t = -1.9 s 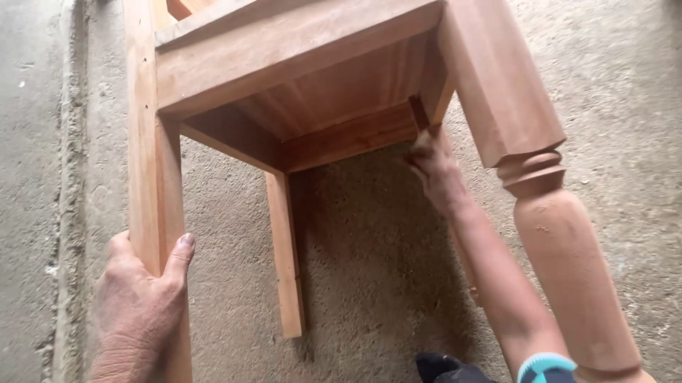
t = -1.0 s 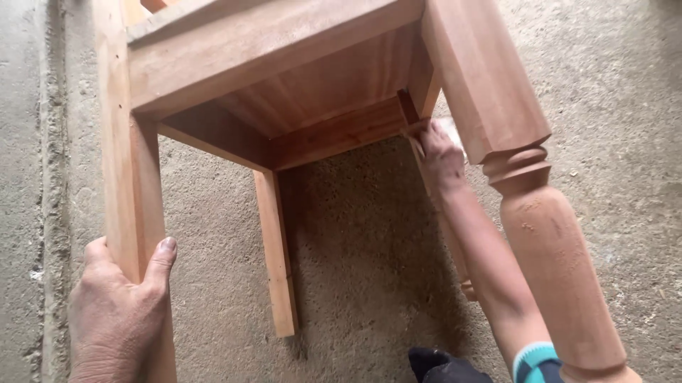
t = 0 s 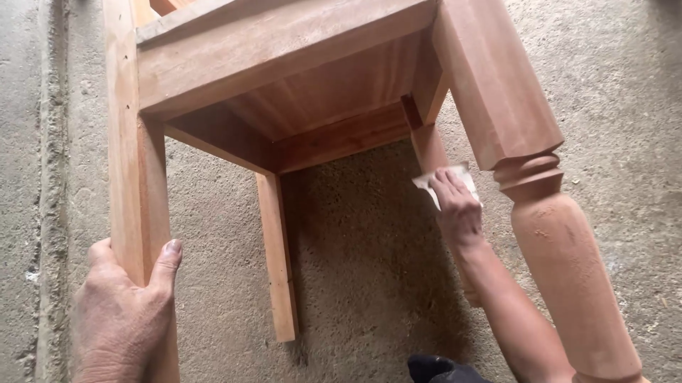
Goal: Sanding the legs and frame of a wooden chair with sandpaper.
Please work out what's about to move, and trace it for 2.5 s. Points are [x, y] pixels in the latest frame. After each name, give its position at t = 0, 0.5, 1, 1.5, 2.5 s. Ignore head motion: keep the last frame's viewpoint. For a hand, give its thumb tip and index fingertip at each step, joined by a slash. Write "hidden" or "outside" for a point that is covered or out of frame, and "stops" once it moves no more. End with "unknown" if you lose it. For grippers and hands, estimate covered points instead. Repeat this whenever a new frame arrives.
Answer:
folded sandpaper sheet: [445, 185] [461, 225] [460, 200] [448, 137] [463, 215]
unfinished wooden chair: [325, 90] [318, 98] [319, 93] [319, 91] [312, 97]
left hand: [175, 248]/[119, 254] [169, 246]/[114, 257] [162, 253]/[108, 257] [163, 258]/[109, 251] [164, 251]/[104, 262]
right hand: [429, 178]/[431, 170] [465, 219]/[448, 207] [441, 192]/[448, 180] [447, 144]/[444, 136] [459, 211]/[451, 197]

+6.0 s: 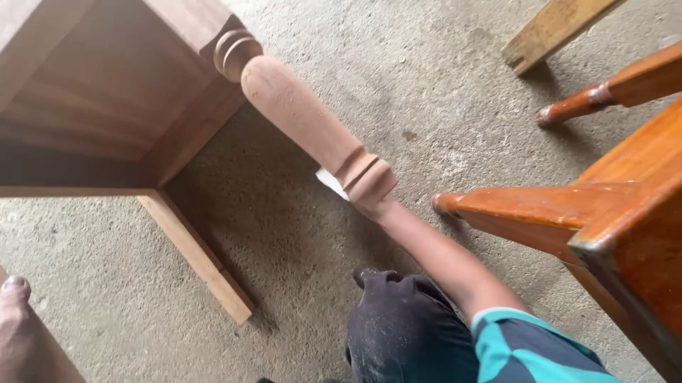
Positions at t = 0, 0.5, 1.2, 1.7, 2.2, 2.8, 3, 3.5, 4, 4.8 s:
folded sandpaper sheet: [332, 183] [375, 157] [311, 152] [357, 297] [331, 185] [270, 115] [332, 159] [307, 176] [266, 142] [260, 145]
unfinished wooden chair: hidden hidden [110, 116] [69, 134] [46, 141] [32, 155] [15, 166] outside outside outside
right hand: [347, 177]/[349, 166] [371, 164]/[365, 157] [320, 163]/[313, 148] [371, 304]/[349, 274] [328, 177]/[310, 161] [287, 133]/[243, 117] [328, 185]/[328, 175] [313, 159]/[310, 157] [287, 140]/[278, 141] [261, 134]/[269, 135]

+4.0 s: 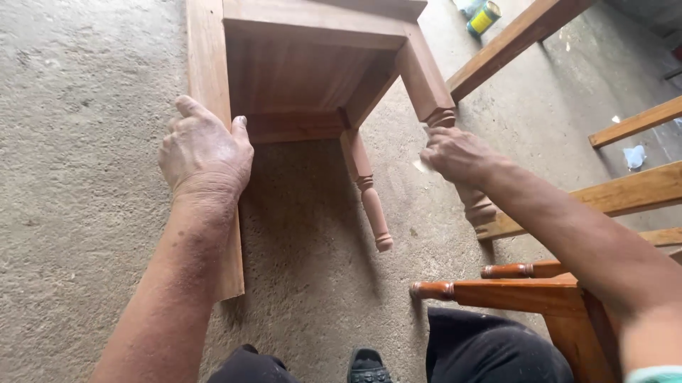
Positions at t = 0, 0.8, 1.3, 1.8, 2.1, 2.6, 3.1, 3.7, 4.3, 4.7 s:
folded sandpaper sheet: [425, 157] [427, 156] [456, 152] [468, 159] [453, 129] [465, 168] [474, 180] [460, 134] [460, 142] [534, 245]
unfinished wooden chair: [298, 74] [298, 74] [318, 75] [320, 68] [319, 62] [321, 64] stops
right hand: [440, 164]/[436, 161] [437, 151]/[439, 155] [468, 155]/[462, 147] [479, 161]/[466, 152] [467, 136]/[457, 128] [479, 162]/[464, 154] [483, 173]/[472, 163] [474, 135]/[460, 127] [463, 149]/[454, 135] [520, 246]/[517, 235]

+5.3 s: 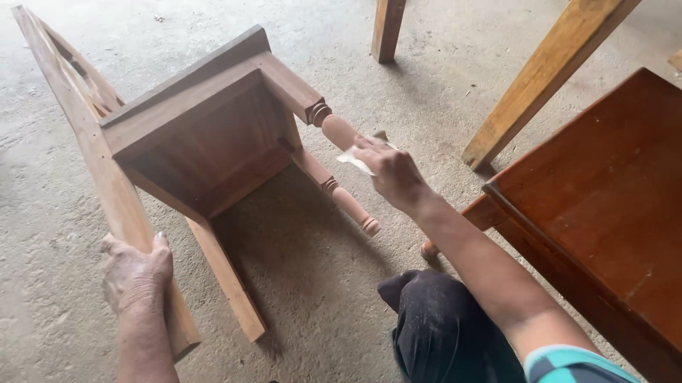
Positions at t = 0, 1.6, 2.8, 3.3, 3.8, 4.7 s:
folded sandpaper sheet: [364, 154] [340, 132] [122, 280] [111, 257] [118, 300] [138, 268]
unfinished wooden chair: [200, 140] [200, 154] [215, 144] [220, 147] [220, 147] [225, 139]
left hand: [158, 241]/[110, 247] [150, 270]/[113, 276] [124, 359]/[144, 318] outside/[100, 364] [33, 379]/[25, 333] [153, 260]/[147, 250]
right hand: [371, 157]/[358, 153] [339, 137]/[333, 130] [133, 284]/[118, 297] [121, 272]/[107, 281] [110, 279]/[104, 281] [268, 79]/[272, 52]

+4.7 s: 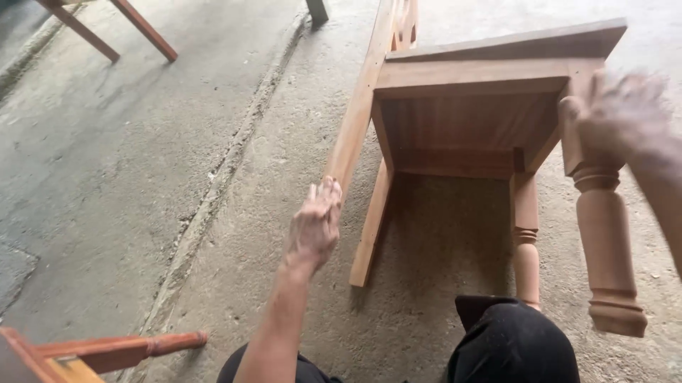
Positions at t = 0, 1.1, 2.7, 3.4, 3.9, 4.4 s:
folded sandpaper sheet: [324, 194] [308, 225] [293, 254] [296, 247] [293, 261] [313, 208]
left hand: [335, 197]/[338, 184] [316, 230]/[323, 212] [304, 267]/[313, 251] [311, 266]/[312, 243] [313, 264]/[317, 244] [317, 216]/[323, 206]
right hand: [565, 97]/[602, 68] [573, 128]/[603, 93] unknown

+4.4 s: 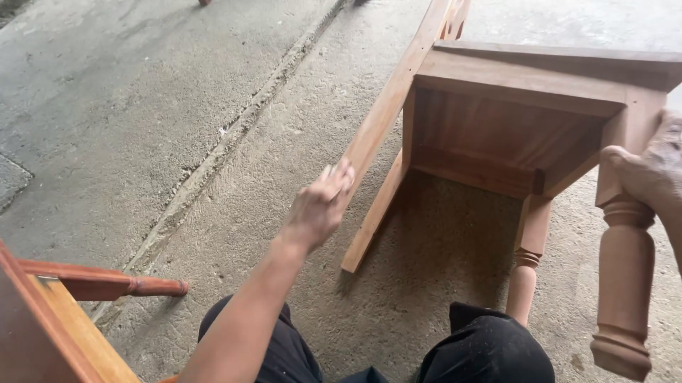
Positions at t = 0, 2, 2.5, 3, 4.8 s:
folded sandpaper sheet: [337, 176] hidden [329, 205] [353, 165] [315, 222]
left hand: [340, 184]/[347, 176] [308, 259]/[313, 232] [341, 223]/[348, 199] [362, 181]/[370, 165] [317, 228]/[326, 209]

